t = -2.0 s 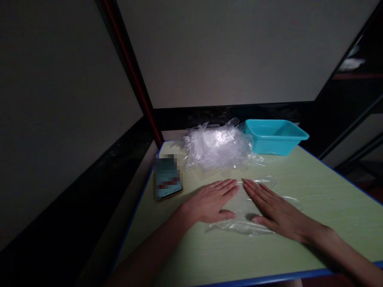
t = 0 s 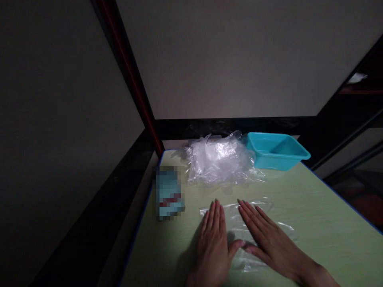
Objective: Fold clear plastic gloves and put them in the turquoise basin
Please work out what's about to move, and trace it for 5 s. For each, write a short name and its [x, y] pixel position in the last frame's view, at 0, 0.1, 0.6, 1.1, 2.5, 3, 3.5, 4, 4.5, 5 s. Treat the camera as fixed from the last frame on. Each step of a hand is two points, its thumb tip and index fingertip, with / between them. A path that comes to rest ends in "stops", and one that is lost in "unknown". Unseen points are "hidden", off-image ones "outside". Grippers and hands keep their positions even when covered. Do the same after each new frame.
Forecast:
clear plastic glove: [244, 233] [244, 233] [244, 233] [244, 233] [244, 233] [244, 233] [242, 235] [242, 238] [249, 242] [252, 244]
left hand: [240, 242]/[223, 208] [232, 242]/[218, 208] [209, 234]/[203, 205] [211, 246]/[209, 214] [219, 241]/[208, 209] [207, 240]/[208, 211] [211, 253]/[218, 237] [220, 266]/[224, 250] outside/[245, 284] outside
right hand: [245, 248]/[239, 212] [245, 249]/[239, 211] [246, 250]/[241, 210] [253, 256]/[248, 215] [238, 244]/[235, 208] [242, 245]/[239, 208] [257, 239]/[248, 214] [254, 228]/[245, 210] [245, 224]/[236, 207] [240, 226]/[231, 208]

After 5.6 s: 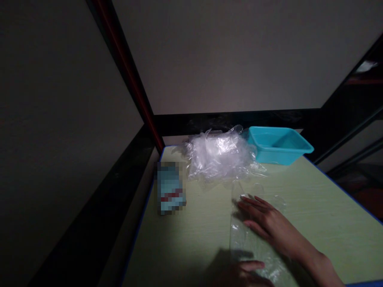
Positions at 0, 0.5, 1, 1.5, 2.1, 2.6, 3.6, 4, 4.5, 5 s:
clear plastic glove: [259, 237] [250, 236] [251, 237] [249, 239] stops
left hand: outside outside [261, 279]/[265, 268] [228, 235]/[228, 207] [226, 231]/[226, 203] [236, 243]/[239, 221] [244, 272]/[239, 222] [232, 250]/[232, 214] [245, 272]/[242, 225] [246, 272]/[242, 225]
right hand: [245, 223]/[236, 203] [233, 231]/[222, 210] [249, 228]/[237, 208] [269, 228]/[258, 207] [268, 222]/[257, 204] [252, 230]/[241, 211] [253, 257]/[246, 216] [244, 222]/[238, 194] [254, 258]/[241, 210] [257, 268]/[244, 217]

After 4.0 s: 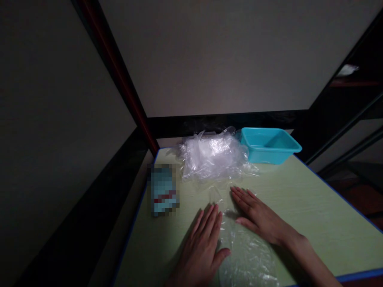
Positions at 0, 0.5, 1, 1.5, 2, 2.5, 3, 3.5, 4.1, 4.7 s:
clear plastic glove: [241, 238] [241, 238] [241, 238] [241, 238] [241, 238] [241, 238] [241, 238] [242, 243] [244, 242] [240, 229]
left hand: [224, 250]/[224, 214] [237, 271]/[233, 224] [237, 271]/[234, 224] [237, 275]/[238, 228] [234, 271]/[238, 228] outside/[239, 239] outside/[243, 261] outside/[245, 268] outside/[255, 279] [233, 256]/[250, 252]
right hand: [236, 222]/[230, 194] [244, 257]/[233, 209] [248, 266]/[236, 216] unknown

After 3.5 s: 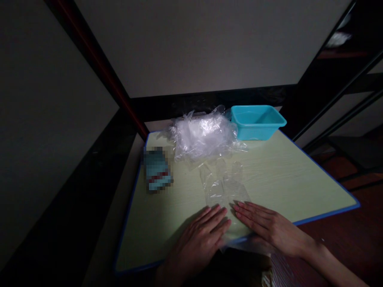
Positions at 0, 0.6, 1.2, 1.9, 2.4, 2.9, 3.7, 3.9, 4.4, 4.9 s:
clear plastic glove: [231, 208] [232, 207] [228, 197] [226, 187] [225, 185] stops
left hand: [223, 241]/[232, 224] [226, 242]/[238, 229] [221, 214]/[235, 210] [213, 171]/[222, 182] [208, 174]/[206, 170] [210, 190]/[207, 170] [198, 191]/[194, 174] [204, 203]/[198, 183] [205, 198]/[200, 185] [204, 198]/[200, 181]
right hand: [250, 237]/[235, 216] [255, 222]/[237, 211] [254, 219]/[239, 211] [239, 178]/[245, 193] [242, 179]/[240, 175] [239, 187]/[236, 176] [246, 185]/[244, 175] [247, 186]/[246, 175] [247, 187]/[246, 179] [245, 190]/[244, 180]

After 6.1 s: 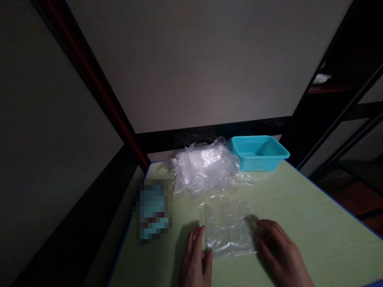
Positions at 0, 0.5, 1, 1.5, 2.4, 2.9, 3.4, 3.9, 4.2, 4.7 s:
left hand: [202, 249]/[202, 228] [225, 266]/[224, 231] [215, 251]/[218, 223] [226, 201]/[230, 200] [228, 208]/[233, 209] [230, 208]/[232, 211] [230, 207]/[232, 210] [229, 208]/[230, 193] [230, 206]/[231, 193] [243, 273]/[235, 232]
right hand: [260, 240]/[254, 227] [234, 276]/[232, 236] [258, 221]/[254, 218] [241, 201]/[240, 200] [242, 199]/[240, 202] [238, 217]/[233, 228] [235, 221]/[227, 229] [240, 208]/[236, 213] [243, 206]/[240, 194] [247, 255]/[237, 224]

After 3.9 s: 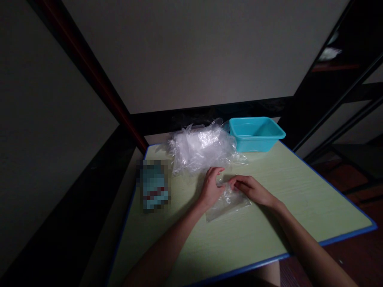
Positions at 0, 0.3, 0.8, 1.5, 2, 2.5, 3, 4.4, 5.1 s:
left hand: [224, 184]/[226, 171] [225, 182]/[226, 171] [234, 234]/[228, 203] [235, 247]/[229, 213] [237, 250]/[232, 214] [233, 250]/[230, 213] [216, 207]/[213, 185] [226, 214]/[222, 189] [213, 217]/[219, 198]
right hand: [234, 183]/[230, 188] [237, 182]/[234, 172] [238, 220]/[230, 197] [241, 235]/[231, 209] [242, 238]/[233, 213] [254, 229]/[250, 204] [231, 200]/[222, 182] [230, 208]/[223, 187] [257, 210]/[249, 206]

